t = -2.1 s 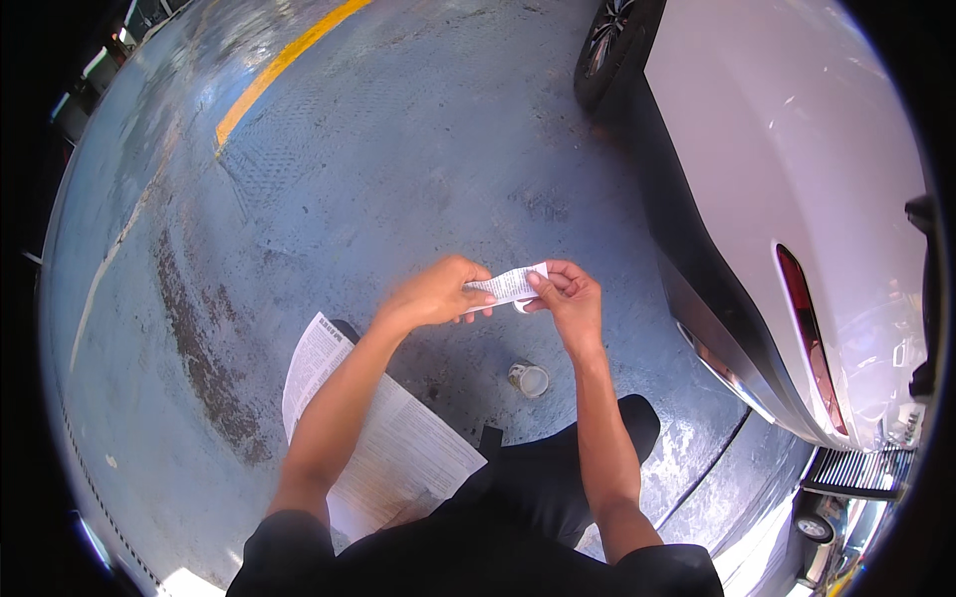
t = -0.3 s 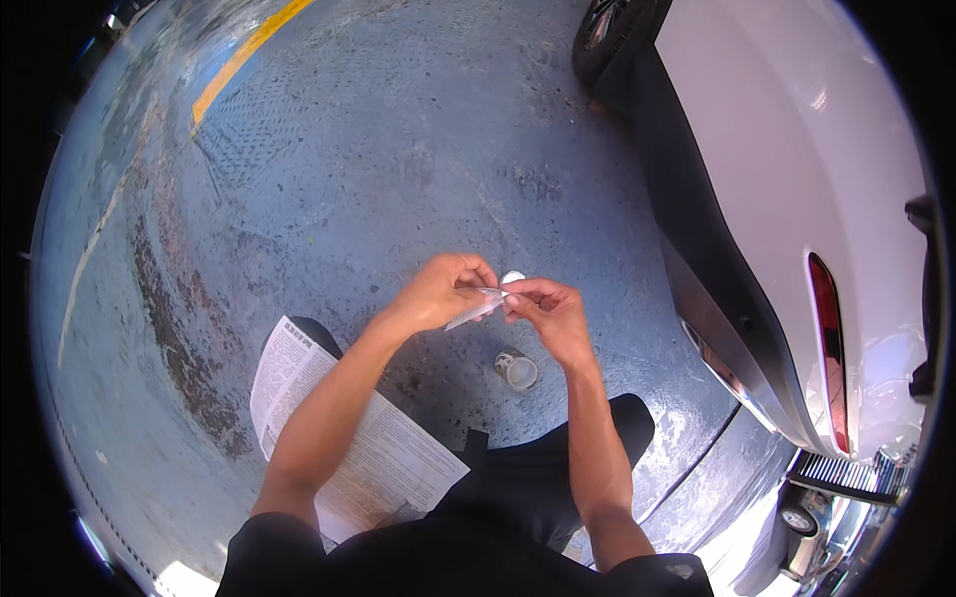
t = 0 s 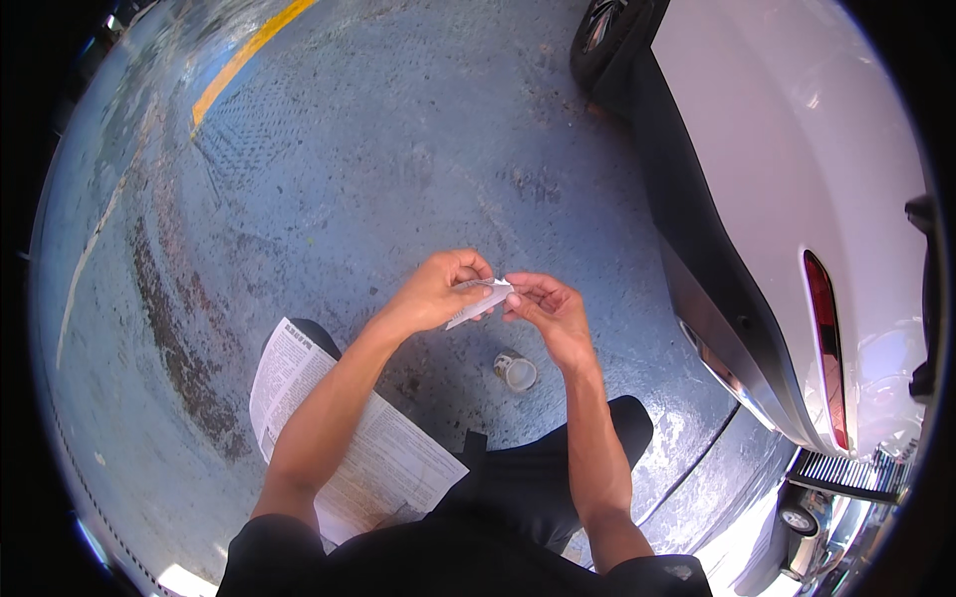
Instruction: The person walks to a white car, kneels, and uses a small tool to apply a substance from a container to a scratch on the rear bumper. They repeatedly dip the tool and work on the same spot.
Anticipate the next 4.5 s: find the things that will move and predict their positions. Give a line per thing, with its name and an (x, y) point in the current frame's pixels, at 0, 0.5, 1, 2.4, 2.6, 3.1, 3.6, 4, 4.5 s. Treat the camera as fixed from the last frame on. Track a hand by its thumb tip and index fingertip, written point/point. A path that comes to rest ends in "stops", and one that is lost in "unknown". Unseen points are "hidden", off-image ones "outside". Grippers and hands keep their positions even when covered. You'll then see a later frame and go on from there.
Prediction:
left hand: (491, 291)/(490, 284) (491, 290)/(493, 285) (486, 290)/(500, 284) (492, 284)/(491, 279) (492, 289)/(490, 284) (495, 296)/(495, 293) (505, 297)/(503, 295) (503, 311)/(513, 300) (503, 319)/(512, 304)
right hand: (509, 294)/(506, 283) (506, 299)/(505, 287) (521, 287)/(516, 273) (505, 281)/(509, 273) (506, 292)/(505, 283) (513, 293)/(508, 283) (515, 295)/(510, 286) (529, 302)/(524, 293) (524, 299)/(520, 289)

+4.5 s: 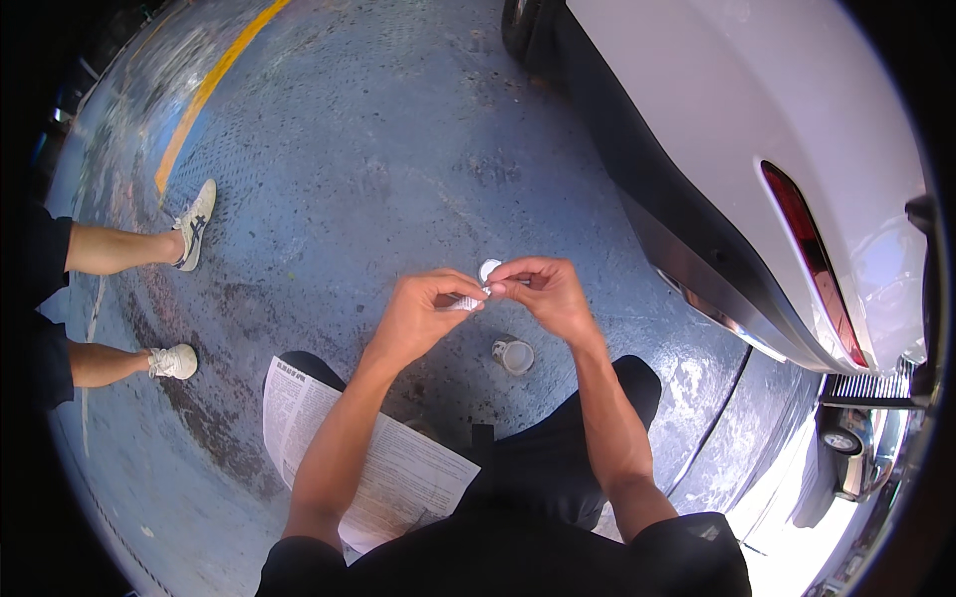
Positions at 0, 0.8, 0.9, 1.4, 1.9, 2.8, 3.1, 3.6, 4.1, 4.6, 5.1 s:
small paper strip twisted into a pointed applicator: (468, 301) (471, 300) (478, 289) (483, 289) (491, 288) (503, 267) (506, 271) (507, 272) (508, 279) (515, 290) (508, 281)
left hand: (478, 310)/(484, 293) (482, 294)/(478, 284) (484, 293)/(480, 283) (492, 285)/(487, 274) (494, 278)/(495, 276) (500, 265)/(504, 261) (491, 260)/(492, 255) (487, 264)/(489, 259) (484, 268)/(488, 255) (485, 266)/(489, 258) (494, 276)/(494, 268)

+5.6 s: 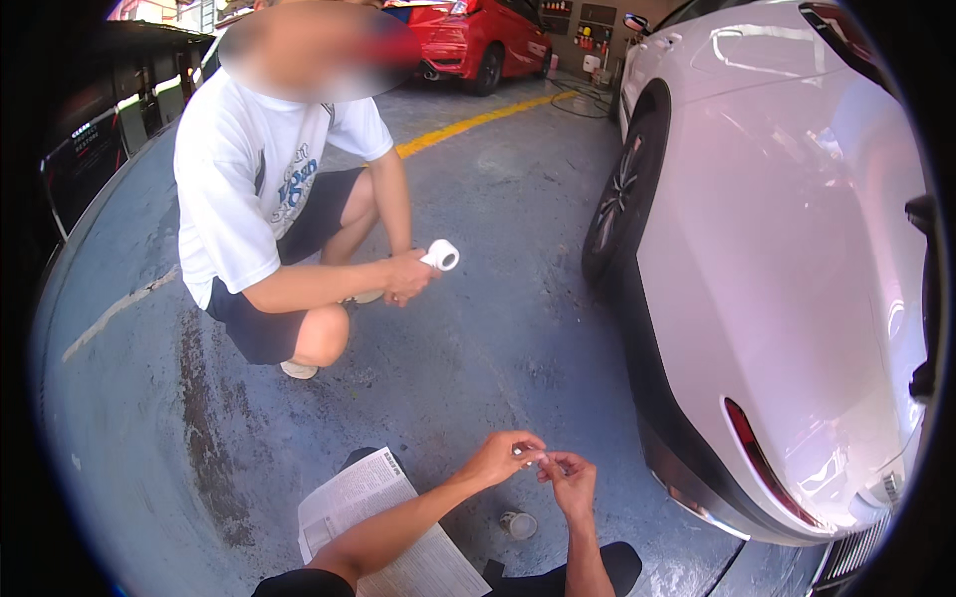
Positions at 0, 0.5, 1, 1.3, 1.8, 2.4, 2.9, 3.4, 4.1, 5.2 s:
small paper strip twisted into a pointed applicator: (535, 455) (529, 435) (543, 469) (576, 451) (549, 460) (547, 453) (554, 456) (557, 448) (561, 441) (582, 439)
left hand: (542, 454)/(541, 448) (516, 422)/(516, 420) (542, 463)/(542, 461) (520, 414)/(519, 406) (550, 449)/(555, 450) (548, 449)/(550, 450) (549, 443)/(548, 443) (544, 426)/(541, 430) (565, 434)/(554, 441) (580, 434)/(577, 434)
right hand: (543, 457)/(542, 457) (567, 464)/(567, 463) (545, 470)/(545, 472) (575, 457)/(571, 459) (548, 460)/(542, 461) (544, 458)/(539, 459) (549, 459)/(545, 462) (558, 457)/(550, 461) (558, 451)/(568, 438) (588, 442)/(587, 440)

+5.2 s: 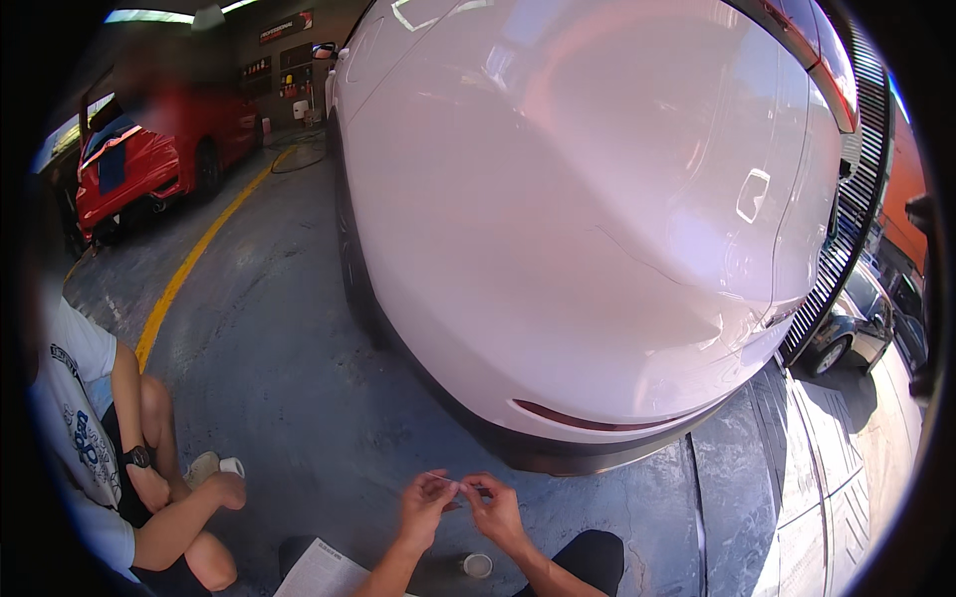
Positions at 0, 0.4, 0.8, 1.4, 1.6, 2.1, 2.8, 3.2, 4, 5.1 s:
small paper strip twisted into a pointed applicator: (456, 484) (455, 494) (494, 517) (533, 540) (535, 537) (539, 541) (547, 539) (524, 561) hidden (504, 559)
left hand: (450, 481)/(449, 481) (460, 494)/(464, 495) (491, 506)/(491, 509) (527, 535)/(532, 537) (526, 538)/(535, 533) (514, 529)/(521, 530) (500, 511)/(509, 523) (425, 463)/(445, 494) (385, 477)/(406, 508) (395, 476)/(414, 505)
right hand: (462, 483)/(460, 480) (470, 501)/(471, 498) (510, 528)/(512, 528) (531, 543)/(531, 540) (536, 540)/(538, 539) (528, 538)/(533, 539) (539, 535)/(541, 536) (521, 562)/(527, 559) (488, 557)/(492, 560) (499, 558)/(503, 554)

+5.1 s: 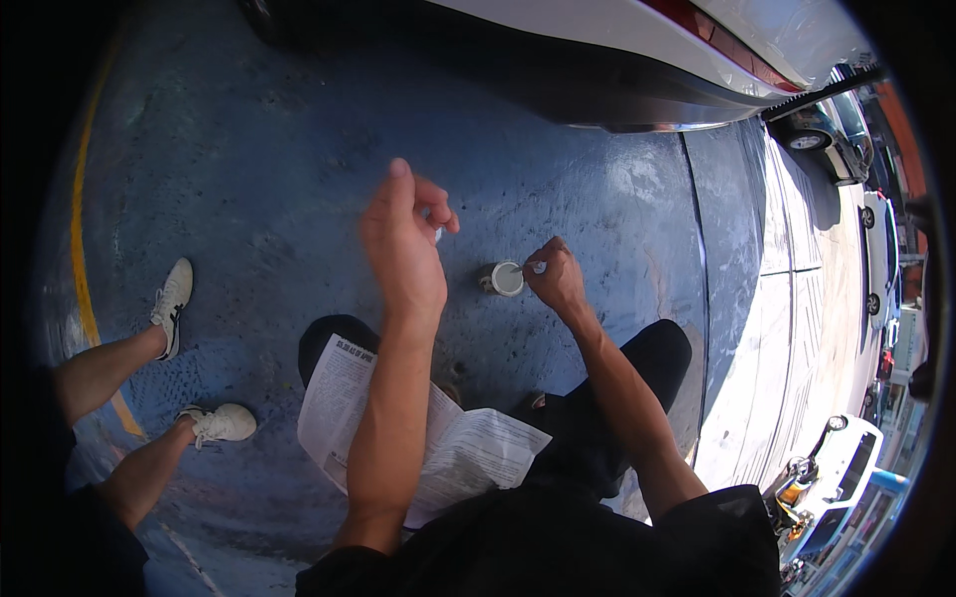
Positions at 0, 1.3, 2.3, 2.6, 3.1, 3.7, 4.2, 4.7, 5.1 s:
small paper strip twisted into a pointed applicator: (535, 267) (556, 255) (736, 219) hidden hidden hidden hidden hidden hidden
left hand: (396, 164)/(439, 206) (450, 157)/(475, 197) (474, 165)/(499, 196) (496, 137)/(530, 174) unknown
right hand: (529, 267)/(531, 261) (568, 253)/(566, 259) (743, 223)/(740, 210) unknown

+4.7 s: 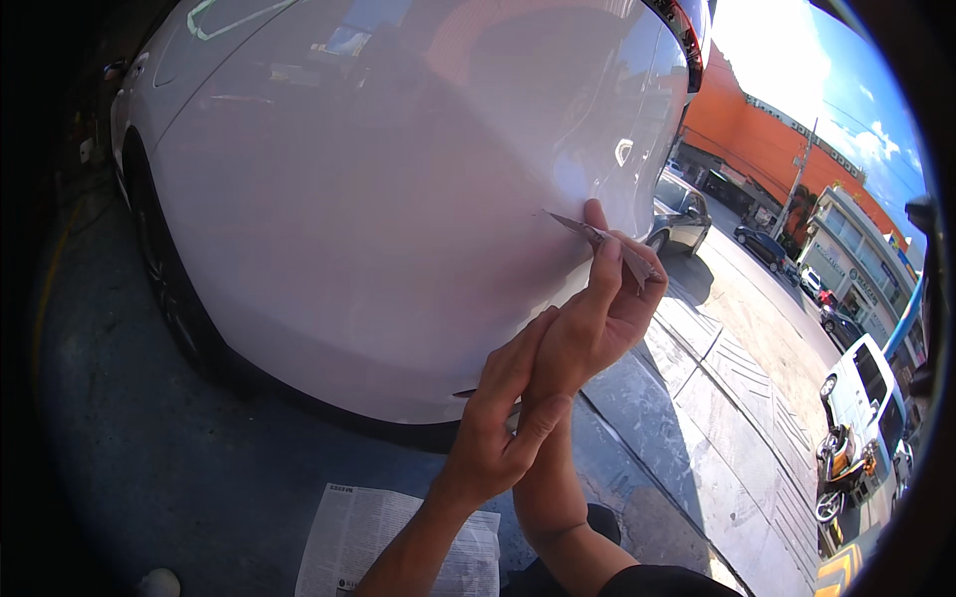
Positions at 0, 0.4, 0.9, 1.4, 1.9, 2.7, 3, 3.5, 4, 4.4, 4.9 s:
small paper strip twisted into a pointed applicator: (602, 240) (600, 238) (598, 236) (600, 236) (600, 237) (658, 429) (510, 523) (491, 539) (479, 546) (494, 524) (471, 521)
newspaper sheet: (396, 549) (396, 549) (396, 549) (396, 549) (396, 549) (396, 549) (396, 549) (396, 549) (396, 549) (396, 549) outside
right hand: (614, 242)/(628, 242) (615, 241)/(628, 240) (612, 241)/(629, 239) (613, 241)/(629, 239) (612, 241)/(630, 239) (671, 434)/(670, 414) (508, 524)/(509, 520) (480, 543)/(478, 539) (474, 553)/(468, 550) (488, 526)/(487, 529) (478, 516)/(475, 517)

